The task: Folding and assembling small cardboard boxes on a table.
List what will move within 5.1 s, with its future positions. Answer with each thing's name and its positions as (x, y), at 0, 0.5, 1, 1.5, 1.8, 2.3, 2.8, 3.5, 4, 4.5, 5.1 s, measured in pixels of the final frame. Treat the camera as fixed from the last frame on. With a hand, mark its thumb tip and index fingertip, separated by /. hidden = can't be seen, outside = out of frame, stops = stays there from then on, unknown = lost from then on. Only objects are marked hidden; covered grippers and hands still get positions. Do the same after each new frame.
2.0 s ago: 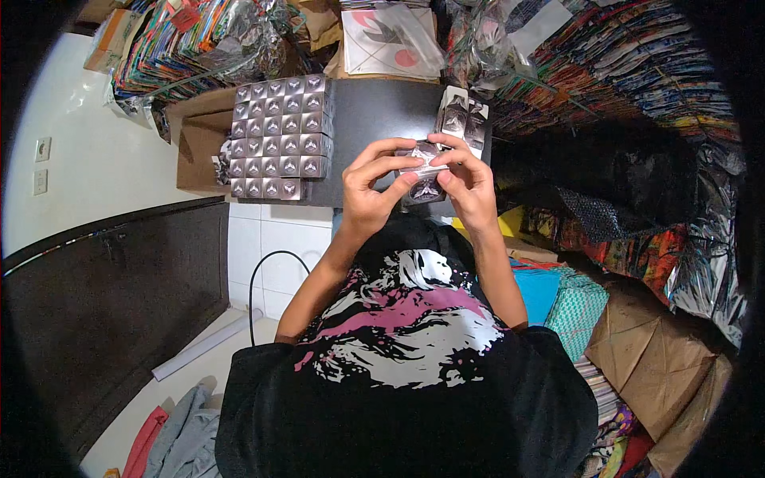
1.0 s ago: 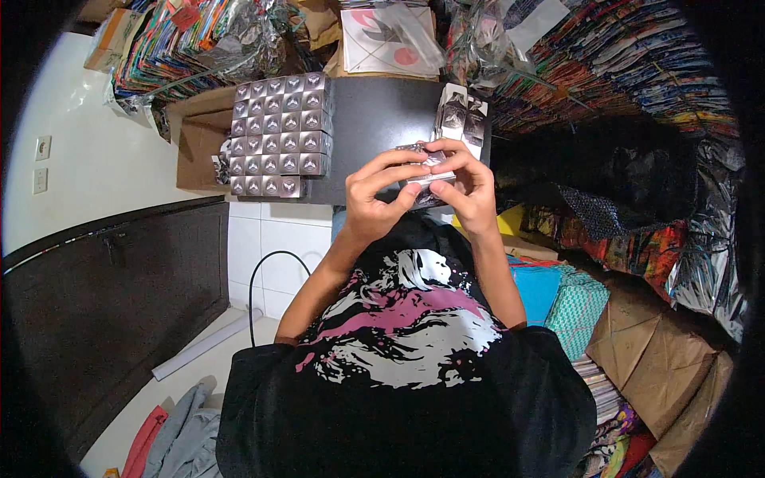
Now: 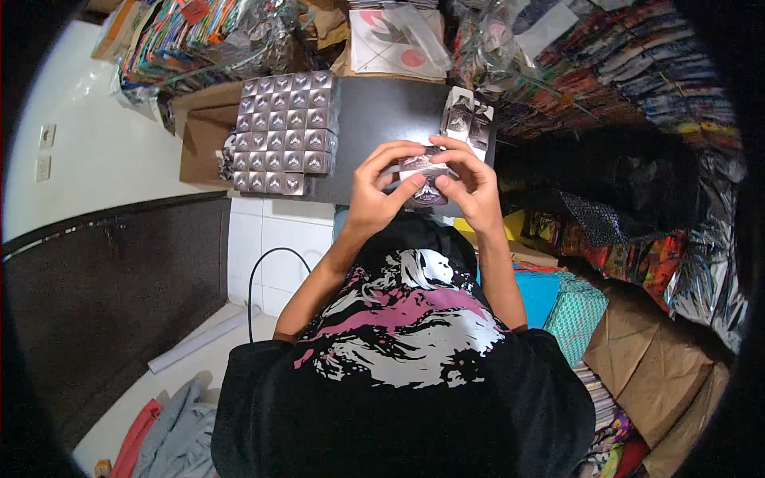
small silver printed box: (424, 177) (366, 175) (294, 176) (330, 199) (332, 188) (326, 188) (313, 183) stops
left hand: (424, 181)/(420, 150) (392, 191)/(375, 149) (325, 196)/(316, 147) (256, 176)/(246, 161) (287, 205)/(285, 178) (303, 198)/(304, 161) (303, 191)/(307, 162) (319, 190)/(318, 157) (365, 186)/(367, 168) (378, 173)/(383, 171) (402, 182)/(405, 180)
right hand: (436, 182)/(434, 161) (399, 211)/(398, 146) (339, 195)/(345, 162) (348, 203)/(378, 178) (354, 185)/(381, 166) (346, 185)/(369, 178) (340, 185)/(349, 177) (356, 189)/(364, 184) (428, 181)/(441, 172) (461, 138)/(474, 106) (461, 131)/(475, 103)

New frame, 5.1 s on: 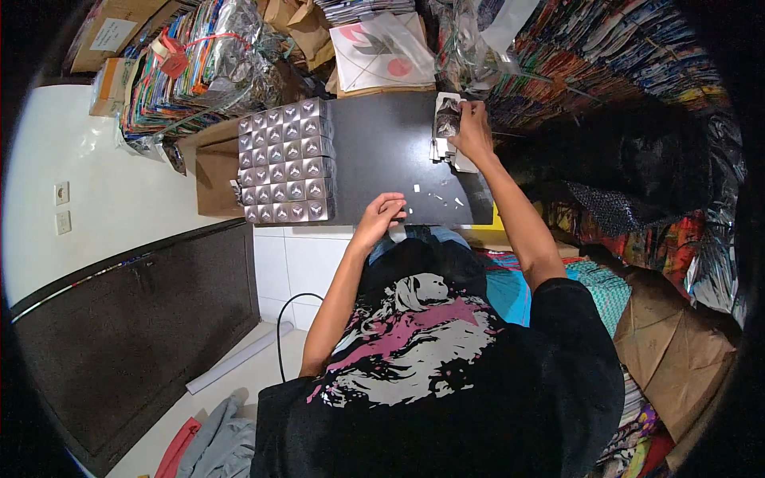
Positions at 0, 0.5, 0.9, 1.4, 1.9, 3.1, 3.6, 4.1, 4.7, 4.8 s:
silver printed carton with flaps: (449, 124) (448, 126) (436, 162) (408, 185) (397, 181) (528, 179) (498, 192) (394, 194) (284, 242) (278, 242)
flat silver carton blank: hidden hidden hidden hidden (391, 176) (445, 122) (456, 132) stops
left hand: (398, 201)/(402, 198) (397, 200)/(401, 197) (399, 194)/(398, 179) (418, 222)/(403, 151) (410, 213)/(381, 140) (438, 124)/(433, 122) (472, 168)/(445, 129) (414, 225)/(376, 157) (250, 255)/(307, 219) (245, 252)/(300, 218)
right hand: (453, 138)/(462, 106) (453, 125)/(461, 113) (434, 138)/(435, 133) (410, 181)/(407, 165) (395, 199)/(390, 138) (545, 174)/(543, 169) (515, 178)/(511, 171) (415, 172)/(401, 162) (306, 223)/(297, 193) (297, 226)/(290, 199)

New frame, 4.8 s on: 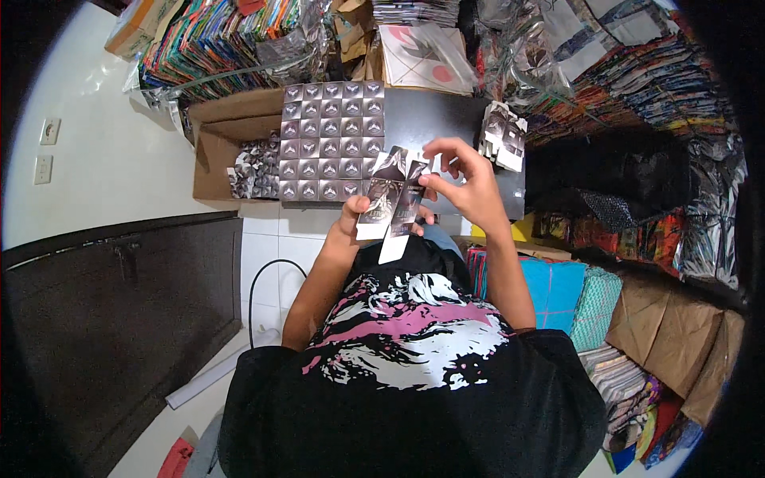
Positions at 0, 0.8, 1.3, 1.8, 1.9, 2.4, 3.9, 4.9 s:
silver printed carton with flaps: (393, 198) (400, 199) (402, 180) (400, 185) (401, 186) (401, 191) (406, 209) (405, 205)
left hand: (363, 202)/(425, 175) (392, 224)/(399, 193) (396, 179)/(395, 186) (381, 169)/(384, 193) (381, 171)/(385, 193) (391, 179)/(396, 191) (395, 192)/(414, 195) (391, 178)/(406, 185)
right hand: (424, 182)/(423, 153) (417, 238)/(429, 209) (413, 188)/(414, 182) (413, 190)/(413, 186) (415, 188)/(414, 185) (414, 187)/(410, 186) (428, 193)/(410, 185) (409, 203)/(420, 165)

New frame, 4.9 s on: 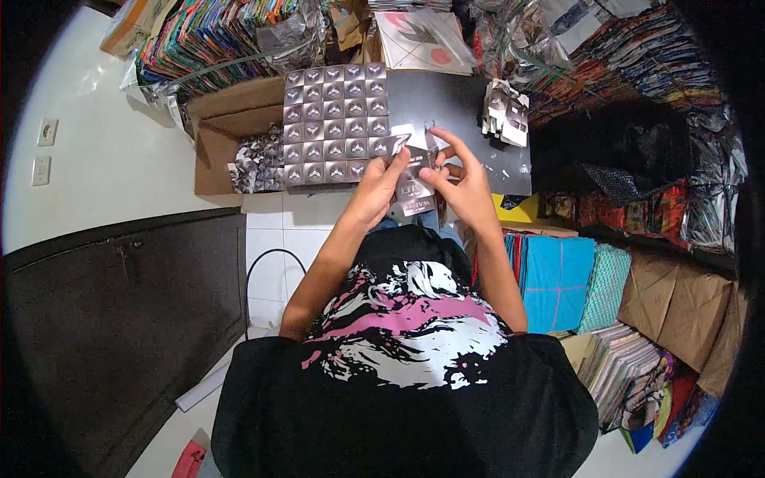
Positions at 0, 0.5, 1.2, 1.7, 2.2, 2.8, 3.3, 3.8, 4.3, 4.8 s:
silver printed carton with flaps: (417, 174) (422, 176) (410, 199) (400, 197) (424, 168) (419, 172) (424, 166) (462, 159) (430, 186) (412, 168)
left hand: (402, 147)/(416, 157) (410, 161)/(415, 159) (400, 177)/(410, 155) (419, 190)/(402, 151) (381, 158)/(386, 165) (397, 199)/(408, 193) (403, 188)/(411, 179) (415, 157)/(407, 145) (447, 216)/(434, 163) (415, 159)/(407, 154)
right hand: (422, 172)/(431, 134) (430, 163)/(441, 127) (442, 181)/(446, 169) (418, 199)/(417, 197) (451, 155)/(448, 171) (442, 156)/(440, 172) (452, 151)/(448, 167) (484, 157)/(478, 169) (443, 188)/(441, 182) (444, 162)/(450, 148)

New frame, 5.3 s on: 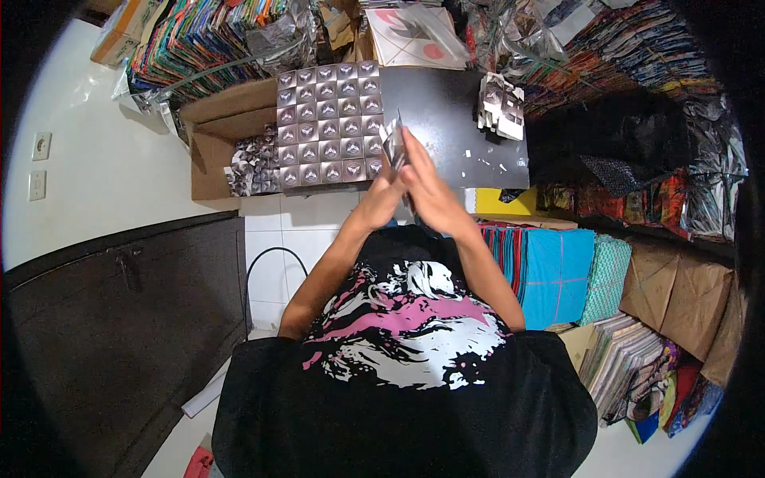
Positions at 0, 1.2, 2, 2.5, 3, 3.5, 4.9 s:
silver printed carton with flaps: (396, 155) (422, 169) (416, 166) (420, 164) (421, 167) (417, 154) (463, 128)
left hand: (405, 166)/(393, 134) (418, 169)/(406, 164) (398, 171)/(429, 159) (425, 180)/(409, 148) (421, 200)/(410, 149) (426, 181)/(398, 140) (461, 153)/(442, 111)
right hand: (402, 168)/(409, 130) (429, 166)/(440, 152) (438, 162)/(443, 134) (431, 171)/(446, 132) (429, 193)/(441, 135) (431, 170)/(437, 154) (475, 142)/(473, 131)

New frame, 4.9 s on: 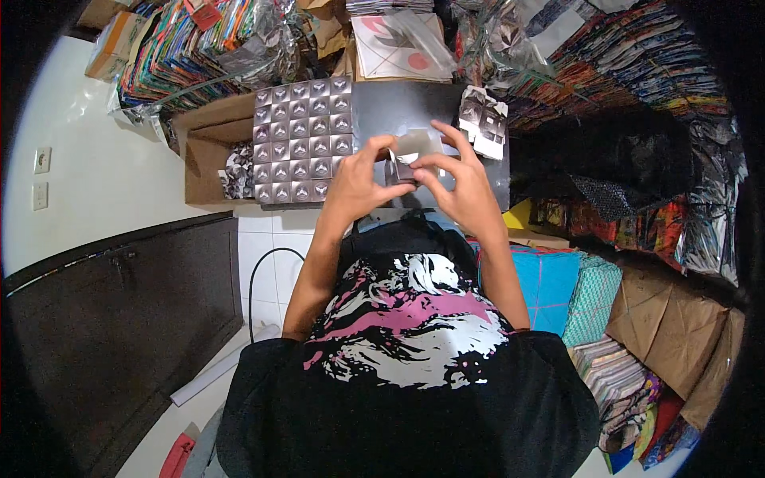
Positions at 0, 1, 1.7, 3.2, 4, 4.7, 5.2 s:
silver printed carton with flaps: (412, 159) (450, 146) (456, 147) (464, 157) (469, 160) (463, 154) (465, 155)
left hand: (412, 185)/(391, 141) (446, 164)/(436, 160) (454, 161)/(448, 155) (448, 162)/(448, 157) (458, 167)/(453, 158) (459, 167)/(452, 159) (464, 177)/(455, 156)
right hand: (422, 175)/(421, 163) (463, 159)/(467, 151) (470, 155)/(473, 149) (485, 167)/(489, 142) (477, 167)/(477, 162) stops

